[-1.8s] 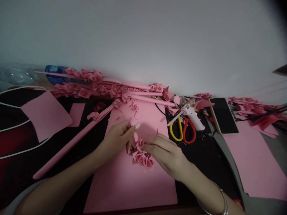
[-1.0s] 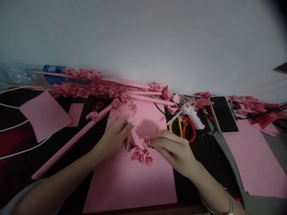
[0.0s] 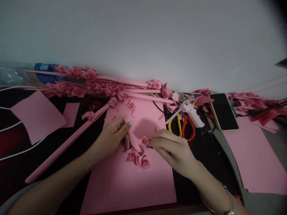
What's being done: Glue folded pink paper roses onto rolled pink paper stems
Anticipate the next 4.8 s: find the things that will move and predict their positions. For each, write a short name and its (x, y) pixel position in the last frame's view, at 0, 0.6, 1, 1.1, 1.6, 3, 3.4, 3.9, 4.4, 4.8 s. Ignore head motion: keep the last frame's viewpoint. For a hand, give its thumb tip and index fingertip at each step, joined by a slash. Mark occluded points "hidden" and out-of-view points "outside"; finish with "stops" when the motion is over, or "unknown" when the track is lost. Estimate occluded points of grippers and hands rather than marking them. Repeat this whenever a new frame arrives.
folded pink paper rose: (145, 142) (145, 146) (145, 142) (143, 144) (145, 144) (150, 132) stops
pale pink decorated hot glue gun: (189, 109) (189, 109) (189, 109) (189, 109) (189, 109) (204, 101) (188, 124) (168, 146) (166, 145) (170, 140)
left hand: (133, 122)/(127, 133) (135, 123)/(127, 132) (133, 122)/(128, 132) (133, 122)/(128, 132) (133, 122)/(127, 132) (132, 123)/(126, 133) (129, 119)/(122, 130) (132, 122)/(124, 132) stops
right hand: (156, 145)/(147, 146) (153, 144)/(150, 145) (153, 142)/(149, 143) (151, 144)/(147, 146) (150, 146)/(145, 146) (201, 111)/(200, 106) (185, 137)/(182, 134) (170, 157)/(165, 152) (167, 155)/(165, 153) (172, 149)/(165, 141)

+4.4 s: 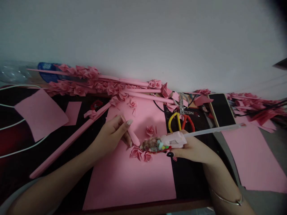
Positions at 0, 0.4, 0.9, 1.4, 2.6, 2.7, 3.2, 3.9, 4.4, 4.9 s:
pale pink decorated hot glue gun: (166, 143) (170, 137) (166, 142) (169, 138) (169, 140) (169, 140) (169, 139) (169, 138) (169, 138) (187, 123)
right hand: (168, 153)/(165, 151) (172, 147)/(165, 139) (169, 151)/(166, 148) (170, 148)/(165, 143) (169, 148)/(166, 145) (170, 148)/(165, 143) (170, 147)/(165, 143) (170, 146)/(165, 143) (169, 146)/(163, 140) (180, 130)/(178, 127)

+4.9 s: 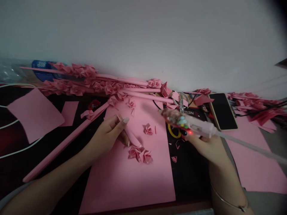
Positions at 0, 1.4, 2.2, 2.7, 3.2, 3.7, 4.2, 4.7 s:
folded pink paper rose: (148, 129) (148, 130) (150, 141) (142, 146) (139, 148) (139, 148) stops
pale pink decorated hot glue gun: (187, 124) (189, 108) stops
left hand: (131, 119)/(125, 130) (132, 120)/(127, 130) (131, 120)/(125, 131) (132, 126)/(127, 133) (134, 123)/(127, 132) (132, 121)/(129, 133) stops
right hand: (180, 131)/(178, 128) (156, 132)/(153, 129) (157, 139)/(157, 142) (151, 144)/(150, 148) (149, 147)/(145, 151) (148, 150)/(141, 152) (147, 149)/(141, 148) (146, 149)/(141, 148)

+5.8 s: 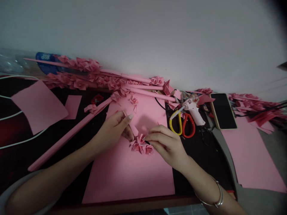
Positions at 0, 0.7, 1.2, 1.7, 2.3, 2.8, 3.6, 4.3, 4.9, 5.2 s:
folded pink paper rose: (141, 140) (142, 139) (143, 135) (144, 133) stops
left hand: (135, 115)/(131, 127) (136, 115)/(129, 124) (134, 115)/(128, 123) stops
right hand: (150, 140)/(144, 140) (154, 139)/(146, 138) (144, 149)/(144, 134) (145, 145)/(143, 133) stops

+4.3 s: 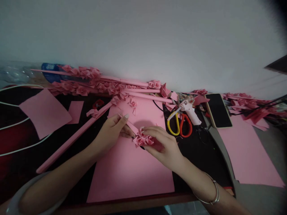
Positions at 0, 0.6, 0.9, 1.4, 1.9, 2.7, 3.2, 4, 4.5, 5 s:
short pink paper stem with roses: (137, 132) (137, 132) (137, 132) (137, 133) (137, 134) (134, 128) (133, 126) (134, 123) (128, 116) (131, 121)
folded pink paper rose: (143, 134) (142, 134) (143, 133) (144, 135) (144, 135) (141, 130) (140, 126) (140, 122) (134, 114) (138, 120)
left hand: (132, 116)/(128, 125) (132, 116)/(128, 124) (131, 116)/(126, 124) (132, 117)/(126, 126) (133, 117)/(127, 126) (128, 114)/(123, 122) (125, 112)/(123, 120) (123, 111)/(125, 119) (114, 108)/(119, 114) (120, 109)/(123, 116)
right hand: (144, 146)/(142, 135) (144, 145)/(141, 134) (145, 150)/(144, 131) (157, 138)/(151, 138) (156, 139)/(150, 139) (181, 132)/(177, 132) (162, 132)/(160, 131) (146, 144)/(162, 147) (175, 123)/(170, 129) (183, 117)/(182, 124)

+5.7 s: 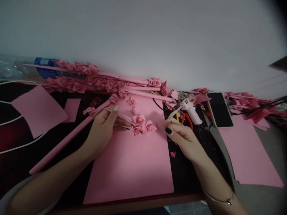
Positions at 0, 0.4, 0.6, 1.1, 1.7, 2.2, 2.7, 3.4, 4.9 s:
short pink paper stem with roses: (131, 121) (133, 125) (133, 125) (137, 134) (137, 134) (145, 127) (143, 128) (145, 126) (143, 128)
folded pink paper rose: (139, 121) (141, 126) (141, 126) (144, 137) (142, 139) (146, 130) (146, 131) (148, 130) (145, 134)
left hand: (121, 109)/(122, 117) (126, 111)/(125, 120) (125, 111)/(123, 120) (133, 116)/(128, 126) (133, 115)/(129, 126) (142, 132)/(143, 125) (143, 134)/(142, 117) (145, 138)/(146, 119) (145, 142)/(146, 131)
right hand: (167, 130)/(174, 142) (190, 121)/(193, 138) (188, 119)/(193, 136) (155, 138)/(150, 136) (150, 140)/(145, 140) (154, 133)/(151, 134) (154, 133)/(151, 134) (158, 133)/(154, 134) (151, 138)/(146, 143)

